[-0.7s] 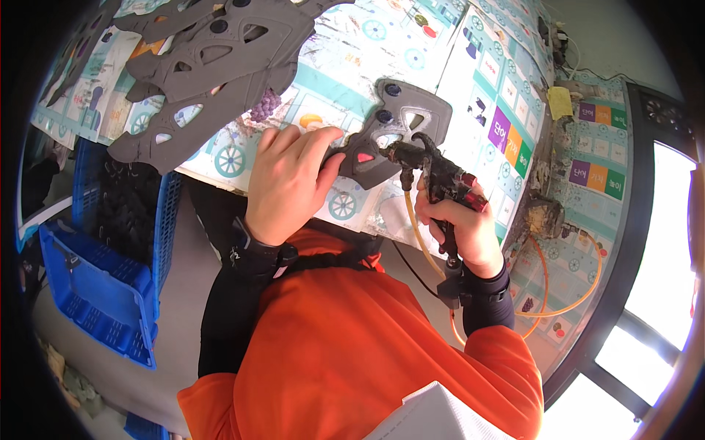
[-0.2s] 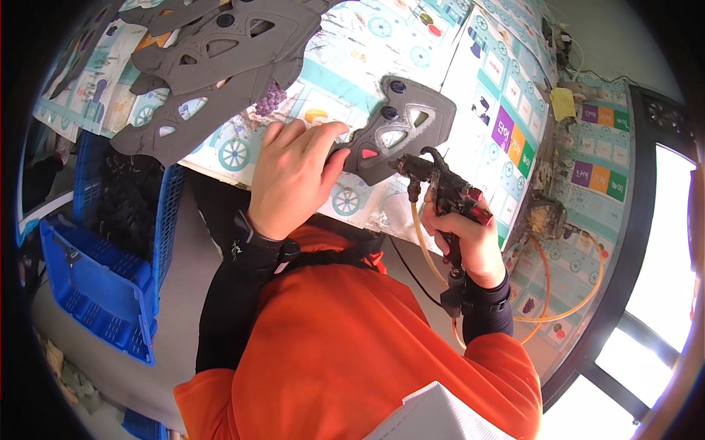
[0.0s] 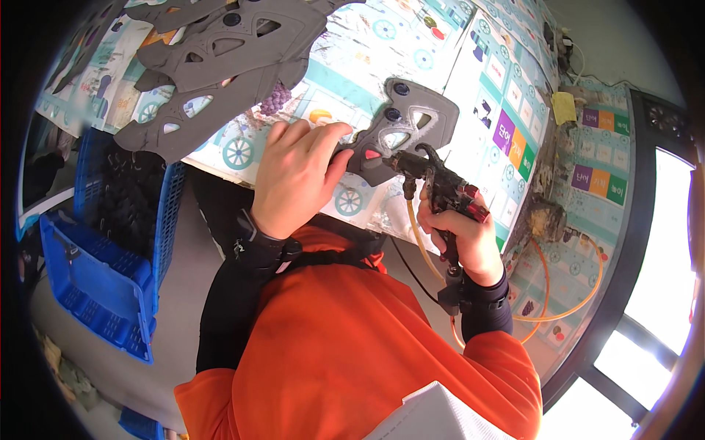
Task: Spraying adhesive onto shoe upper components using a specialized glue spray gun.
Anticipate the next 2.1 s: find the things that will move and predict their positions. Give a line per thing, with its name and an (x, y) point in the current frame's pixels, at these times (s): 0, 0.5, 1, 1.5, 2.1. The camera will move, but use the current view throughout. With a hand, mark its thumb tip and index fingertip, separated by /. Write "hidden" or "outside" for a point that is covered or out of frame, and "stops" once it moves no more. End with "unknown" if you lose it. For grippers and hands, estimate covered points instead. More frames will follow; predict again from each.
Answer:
black and red glue spray gun: (445, 189) (435, 205) (494, 153) (480, 153) (479, 153)
left hand: (344, 151)/(348, 129) (345, 150)/(349, 129) (342, 159)/(337, 141) unknown
right hand: (433, 218)/(425, 195) (427, 235)/(416, 208) (478, 166)/(491, 148) (469, 156)/(484, 155) (464, 159)/(484, 152)

